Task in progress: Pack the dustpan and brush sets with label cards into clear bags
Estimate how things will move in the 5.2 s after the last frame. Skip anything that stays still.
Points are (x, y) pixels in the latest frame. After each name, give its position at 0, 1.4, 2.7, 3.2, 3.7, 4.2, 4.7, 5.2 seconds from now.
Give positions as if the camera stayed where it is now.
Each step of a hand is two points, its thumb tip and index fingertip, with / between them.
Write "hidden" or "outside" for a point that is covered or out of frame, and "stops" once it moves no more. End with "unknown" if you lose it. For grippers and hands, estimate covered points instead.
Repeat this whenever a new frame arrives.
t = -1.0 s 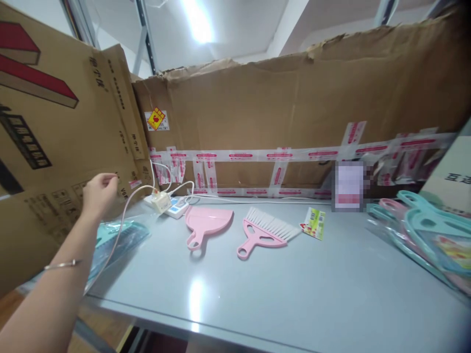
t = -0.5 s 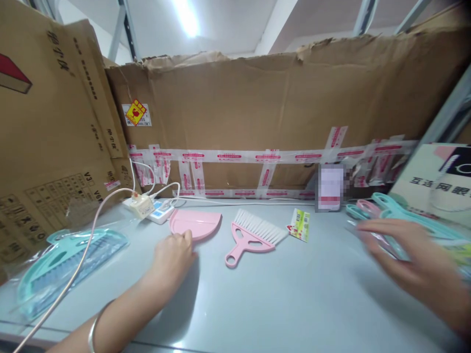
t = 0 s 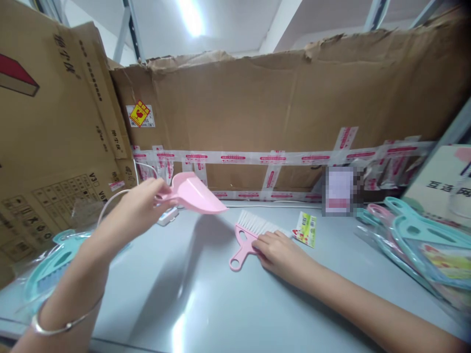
pink dustpan: (194, 195) (249, 238) (246, 233) (244, 231) (245, 234) (242, 231) (238, 228) (231, 225)
pink brush with white bristles: (254, 235) (249, 230) (247, 232) (244, 231) (245, 233) (241, 231) (237, 228) (231, 221)
green and yellow label card: (305, 228) (305, 228) (305, 228) (305, 228) (305, 228) (310, 230) (306, 221) (238, 246)
left hand: (177, 200)/(169, 197) (243, 196)/(247, 188) (237, 222)/(239, 218) (234, 222)/(237, 216) (236, 224)/(238, 219) (231, 220)/(233, 217) (227, 217)/(228, 216) (225, 215)/(230, 218)
right hand: (262, 250)/(258, 255) (260, 211)/(259, 214) (256, 222)/(251, 221) (243, 211)/(244, 220) (243, 215)/(250, 229) (301, 213)/(308, 211) (302, 207)/(318, 209) (248, 238)/(249, 227)

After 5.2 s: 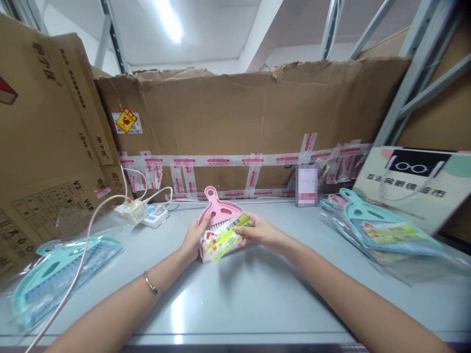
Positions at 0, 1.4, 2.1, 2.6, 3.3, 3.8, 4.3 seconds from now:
pink dustpan: (220, 222) (220, 210) (227, 213) (238, 214) (244, 208) (246, 230) (246, 231)
pink brush with white bristles: (220, 218) (217, 208) (226, 210) (235, 211) (242, 205) (246, 227) (246, 227)
green and yellow label card: (227, 237) (223, 219) (229, 217) (243, 219) (251, 212) (261, 229) (260, 232)
clear plastic bag: hidden (75, 225) (75, 225) (70, 220) (54, 165) (186, 186) (209, 201)
left hand: (214, 212)/(219, 215) (216, 221)/(214, 208) (225, 224)/(222, 208) (105, 191)/(98, 200) (61, 168)/(61, 167) (163, 185)/(163, 189) (174, 172)/(196, 181)
right hand: (234, 229)/(235, 221) (237, 217)/(249, 227) (244, 213)/(232, 205) (237, 220)/(242, 211) (245, 211)/(248, 203) (255, 226)/(252, 219) (253, 227)/(250, 223)

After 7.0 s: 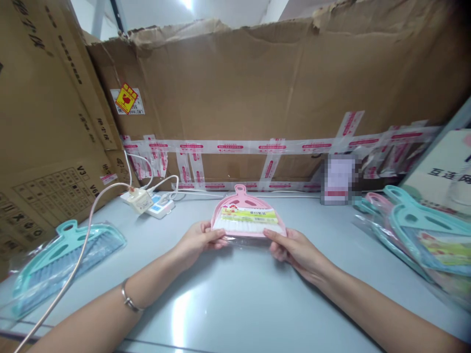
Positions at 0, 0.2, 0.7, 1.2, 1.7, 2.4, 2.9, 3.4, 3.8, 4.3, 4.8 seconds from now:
pink dustpan: (246, 213) (247, 205) (239, 201) (246, 198) (232, 216) (240, 227) (258, 223) (257, 220) (224, 226) (227, 244) (197, 218)
pink brush with white bristles: (245, 209) (247, 201) (238, 197) (249, 198) (232, 215) (242, 227) (259, 222) (259, 218) (229, 223) (231, 237) (244, 207)
green and yellow label card: (249, 214) (251, 209) (241, 204) (249, 213) (238, 228) (264, 236) (277, 227) (278, 224) (314, 228) stops
clear plastic bag: (246, 218) (247, 210) (242, 209) (245, 202) (236, 227) (238, 213) (54, 156) (88, 201) stops
left hand: (230, 231)/(229, 232) (230, 235)/(227, 216) (223, 223)/(222, 215) (223, 219)/(201, 189) (224, 218)/(224, 218) (212, 210)/(219, 218) (23, 183)/(25, 173) (220, 202)/(218, 199) (209, 204)/(205, 204) (215, 242)/(215, 224) (187, 224)/(183, 222)
right hand: (260, 230)/(270, 247) (266, 223)/(280, 247) (267, 253)/(271, 201) (270, 223)/(273, 217) (262, 230)/(257, 231) (267, 223)/(266, 215) (276, 220)/(276, 213) (273, 218)/(273, 216) (276, 203)/(286, 187) (229, 234)/(222, 228) (251, 216)/(250, 223)

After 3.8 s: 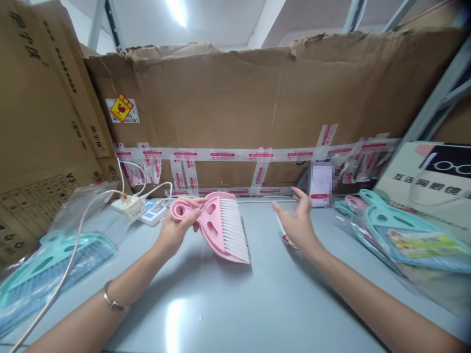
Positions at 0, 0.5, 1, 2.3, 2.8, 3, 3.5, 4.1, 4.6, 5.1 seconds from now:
pink dustpan: (218, 229) (221, 245) (192, 223) (176, 222) stops
pink brush with white bristles: (222, 225) (224, 236) (235, 210) (233, 235) stops
teal dustpan: (405, 230) (405, 230) (405, 230) hidden (216, 201) (219, 206) (213, 201) (231, 232) (257, 203) (243, 212)
teal brush with blue bristles: (407, 232) (407, 232) (407, 232) hidden (214, 199) (218, 204) (215, 201) (233, 232) (260, 203) (247, 213)
green and yellow label card: (422, 244) (422, 244) (422, 244) hidden (227, 216) (235, 220) (293, 227) stops
clear plastic bag: (411, 244) (411, 244) (411, 244) hidden (223, 210) (223, 209) (222, 204) (224, 233) (104, 157) hidden
left hand: (203, 209)/(199, 209) (210, 244)/(209, 227) (182, 229)/(178, 227) (203, 222)/(206, 216) (196, 197)/(197, 207) (201, 202)/(201, 212) (198, 202)/(199, 208) (185, 186)/(206, 197) (102, 167)/(102, 168) (117, 164)/(106, 154)
right hand: (266, 207)/(274, 192) (223, 237)/(215, 231) (243, 220)/(242, 226) unknown

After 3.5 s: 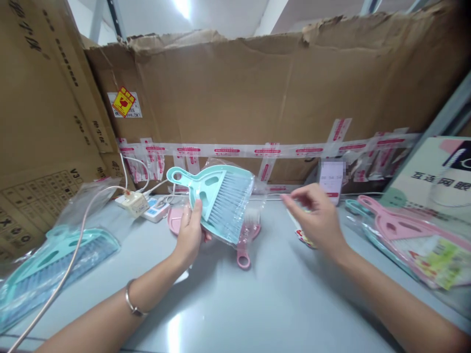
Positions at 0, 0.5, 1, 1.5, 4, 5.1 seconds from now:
teal dustpan: (218, 199) (237, 233) (264, 201) (249, 211) (200, 238) (200, 238)
teal brush with blue bristles: (220, 199) (240, 233) (268, 201) (254, 212) (253, 225) (253, 225)
clear plastic bag: (228, 203) (233, 237) (105, 152) hidden hidden hidden
pink dustpan: (409, 235) (409, 235) (409, 235) (409, 235) (357, 192) (207, 199)
pink brush with white bristles: (412, 239) (412, 239) (412, 239) (412, 239) (359, 194) (211, 199)
green and yellow label card: (439, 262) (439, 262) (439, 262) (439, 262) (374, 210) (311, 231)
clear plastic bag: (414, 247) (414, 247) (414, 247) (414, 247) (360, 205) (212, 201)
left hand: (202, 200)/(202, 206) (189, 183)/(210, 194) (104, 163)/(104, 164) (118, 159)/(107, 149) (199, 201)/(203, 198) (189, 201)/(196, 219)
right hand: (284, 198)/(290, 201) (261, 228)/(253, 221) (282, 205)/(280, 201) (270, 213)/(264, 211) (372, 181)/(376, 193) (300, 209)/(309, 211)

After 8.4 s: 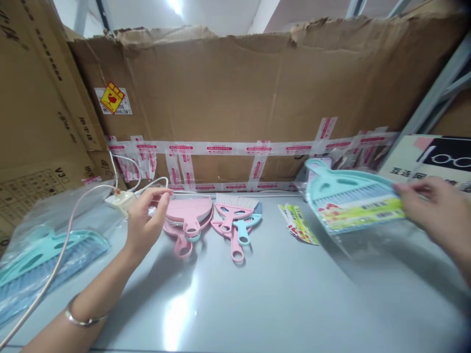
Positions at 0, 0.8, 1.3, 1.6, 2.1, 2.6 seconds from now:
teal dustpan and brush set: (302, 216) (227, 204) (224, 211) (205, 194) (212, 201) (237, 209)
green and yellow label card: (321, 234) (241, 221) (236, 241) (265, 231) (298, 222) (298, 222)
clear plastic bag: (301, 223) (233, 207) (229, 210) (213, 198) (216, 203) (222, 201)
left hand: (172, 196)/(175, 194) (201, 199)/(206, 225) (191, 196)/(193, 216) (165, 186)/(171, 203) (172, 193)/(180, 196) (178, 190)/(188, 200)

